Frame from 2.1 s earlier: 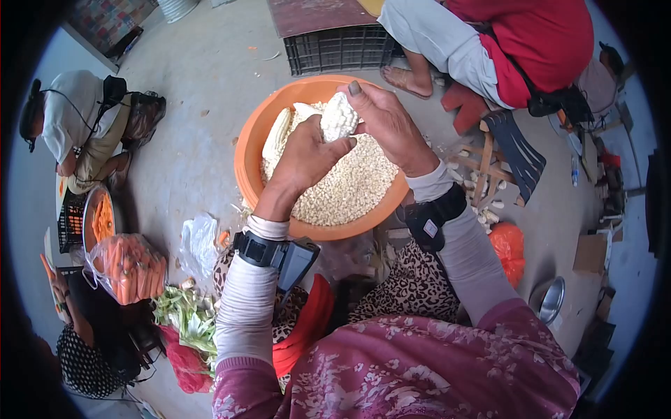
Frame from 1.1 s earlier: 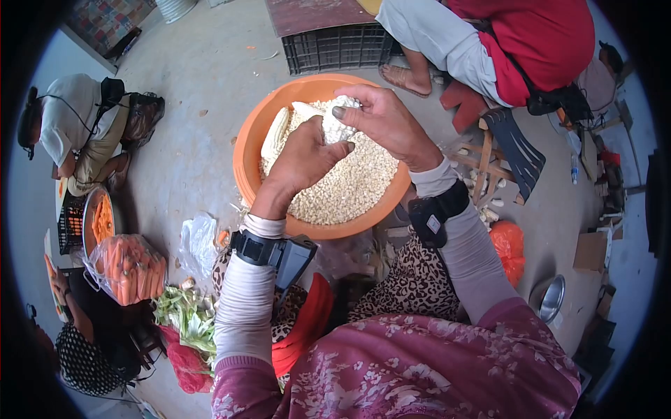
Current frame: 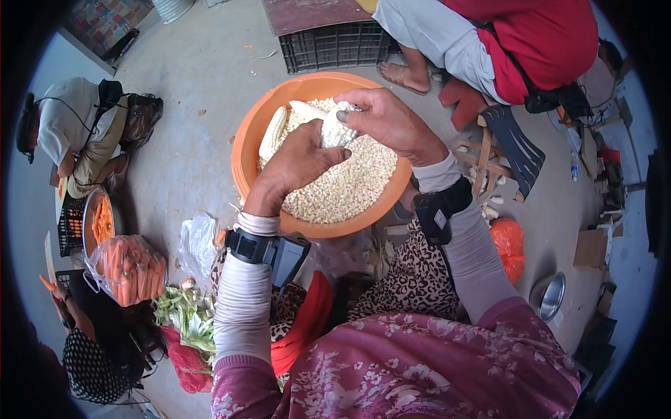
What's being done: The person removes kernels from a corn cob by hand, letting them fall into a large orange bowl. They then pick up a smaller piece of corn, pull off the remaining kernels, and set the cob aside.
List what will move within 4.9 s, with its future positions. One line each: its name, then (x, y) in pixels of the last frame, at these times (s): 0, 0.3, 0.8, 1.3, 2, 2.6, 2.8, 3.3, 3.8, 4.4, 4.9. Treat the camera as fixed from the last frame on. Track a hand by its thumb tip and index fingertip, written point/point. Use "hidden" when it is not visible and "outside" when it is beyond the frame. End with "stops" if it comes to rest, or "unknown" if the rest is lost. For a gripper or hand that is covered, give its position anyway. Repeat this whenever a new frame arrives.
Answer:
short white corn cob piece: (338, 126) (338, 120) (333, 116) (332, 115) (332, 110) (329, 113) (331, 114) (331, 112) stops
left hand: (346, 152)/(329, 148) (350, 148)/(343, 140) (350, 144)/(337, 145) (344, 140)/(336, 139) (348, 136)/(343, 127) (340, 134)/(328, 124) (341, 137)/(327, 124) (341, 136)/(328, 121) (347, 135)/(336, 122) (348, 129)/(327, 134) (343, 131)/(322, 122)
right hand: (343, 117)/(336, 111) (346, 105)/(335, 103) (333, 107)/(335, 91) (342, 87)/(340, 86) (361, 81)/(341, 83) (334, 100)/(333, 90) (333, 107)/(332, 95) (340, 95)/(333, 92) (343, 91)/(332, 93) (336, 98)/(338, 88) (332, 95)/(335, 88)

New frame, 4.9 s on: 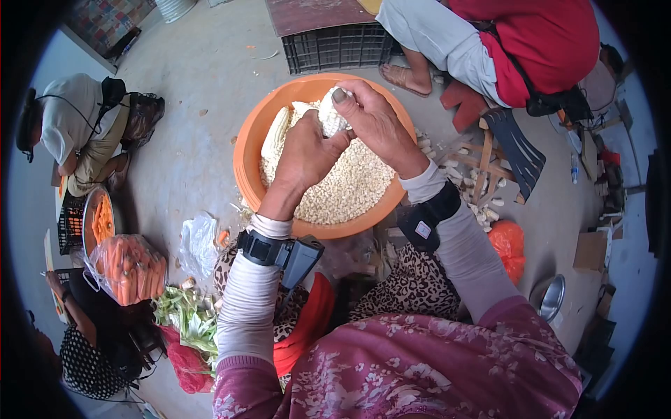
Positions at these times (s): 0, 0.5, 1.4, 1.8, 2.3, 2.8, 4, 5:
short white corn cob piece: (332, 113) (336, 114) (332, 108) (327, 107) (318, 104) (297, 93) (269, 91) (288, 85)
left hand: (349, 132)/(328, 123) (347, 135)/(332, 122) (340, 129)/(326, 114) (334, 130)/(323, 112) (323, 128)/(315, 107) (293, 110)/(293, 91) (263, 101)/(269, 91) (273, 98)/(281, 83)
right hand: (339, 97)/(342, 90) (339, 108)/(337, 92) (345, 110)/(337, 82) (354, 107)/(342, 83) (339, 101)/(332, 89) (317, 100)/(315, 80) (290, 87)/(291, 72) (309, 72)/(309, 64)

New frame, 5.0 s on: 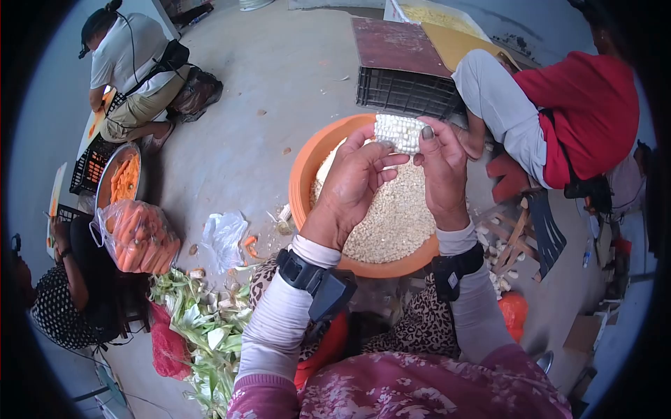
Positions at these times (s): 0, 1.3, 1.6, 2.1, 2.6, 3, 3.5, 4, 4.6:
short white corn cob piece: (399, 134) (386, 168) (382, 165) (381, 171) (382, 171) (379, 164) (383, 159) (383, 163) (389, 180)
left hand: (384, 142)/(391, 128) (389, 138)/(390, 133) (377, 130)/(387, 132) (378, 136)/(387, 138) (378, 137)/(384, 140) (370, 134)/(377, 135) (372, 130)/(382, 135) (370, 129)/(389, 135) (377, 134)/(400, 149)
right hand: (427, 132)/(421, 121) (395, 171)/(390, 188) (394, 173)/(394, 152) (396, 176)/(394, 163) (397, 172)/(396, 164) (393, 166)/(393, 158) (398, 164)/(401, 157) (410, 155)/(414, 140) (399, 171)/(400, 157)

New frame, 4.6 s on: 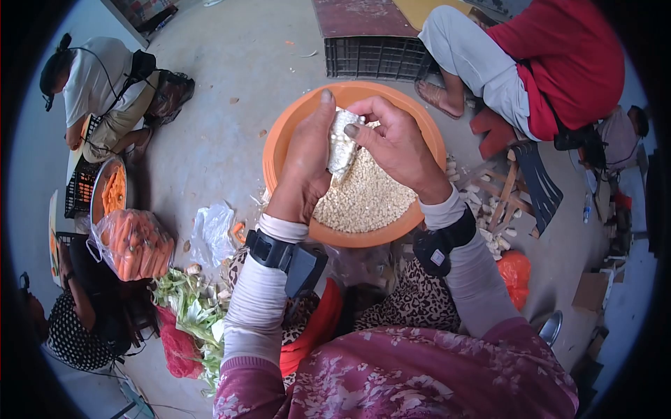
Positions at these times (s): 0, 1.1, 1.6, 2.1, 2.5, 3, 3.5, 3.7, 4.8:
short white corn cob piece: (343, 140) (348, 106) (359, 97) (368, 95) (369, 98) (371, 98) (363, 106) (361, 107) (370, 102)
left hand: (323, 96)/(353, 108) (307, 90)/(326, 102) (323, 90)/(346, 105) (344, 97)/(369, 100) (348, 97)/(369, 98) (353, 106)/(373, 98) (344, 117)/(369, 112) (343, 118)/(366, 114) (370, 106)/(380, 111)
right hand: (348, 129)/(350, 115) (358, 131)/(353, 91) (373, 109)/(370, 78) (398, 81)/(377, 70) (407, 77)/(376, 76) (411, 81)/(379, 77) (389, 86)/(368, 84) (384, 87)/(365, 83) (399, 83)/(377, 84)

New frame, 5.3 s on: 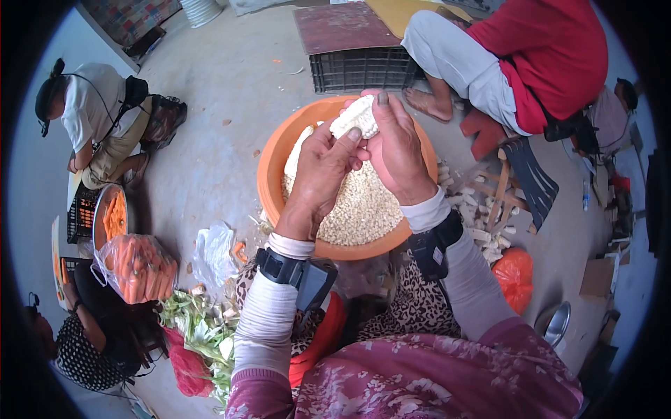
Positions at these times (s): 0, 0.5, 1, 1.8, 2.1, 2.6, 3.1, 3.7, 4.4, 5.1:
short white corn cob piece: (355, 118) (352, 122) (340, 125) (362, 119) (359, 118) (340, 122) (360, 116) (369, 124) (349, 134) (355, 137)
left hand: (358, 132)/(363, 123) (338, 126)/(356, 120) (331, 132)/(348, 120) (337, 125)/(356, 126) (350, 135)/(359, 132) (338, 143)/(346, 130) (362, 149)/(346, 134) (375, 144)/(366, 140) (377, 153)/(353, 116) (379, 159)/(361, 118)
right hand: (386, 96)/(364, 97) (378, 98)/(358, 96) (355, 100)/(347, 94) (392, 93)/(364, 99) (394, 89)/(361, 99) (372, 91)/(348, 99) (394, 89)/(368, 90) (405, 92)/(375, 93) (360, 106)/(341, 105) (363, 107)/(345, 106)

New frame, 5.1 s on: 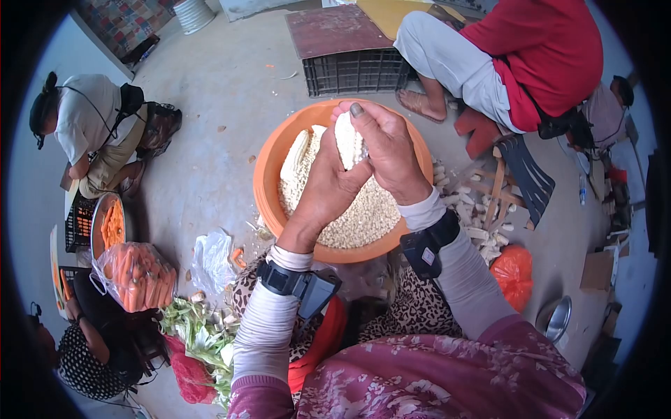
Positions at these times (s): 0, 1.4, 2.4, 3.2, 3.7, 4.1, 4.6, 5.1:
short white corn cob piece: (349, 140) (342, 136) (342, 136) (339, 134) (328, 119) (319, 125) (318, 130) (316, 131)
left hand: (374, 162)/(354, 121) (366, 156)/(358, 136) (366, 158)/(359, 142) (349, 158)/(335, 128) (311, 126)/(321, 117) (313, 118)/(307, 113) (323, 128)/(310, 121) (318, 128)/(307, 120)
right hand: (356, 110)/(339, 109) (358, 114)/(337, 106) (342, 138)/(332, 106) (368, 119)/(354, 96) (354, 133)/(351, 108) (350, 136)/(351, 125) (348, 143)/(351, 137) (348, 143)/(351, 140)

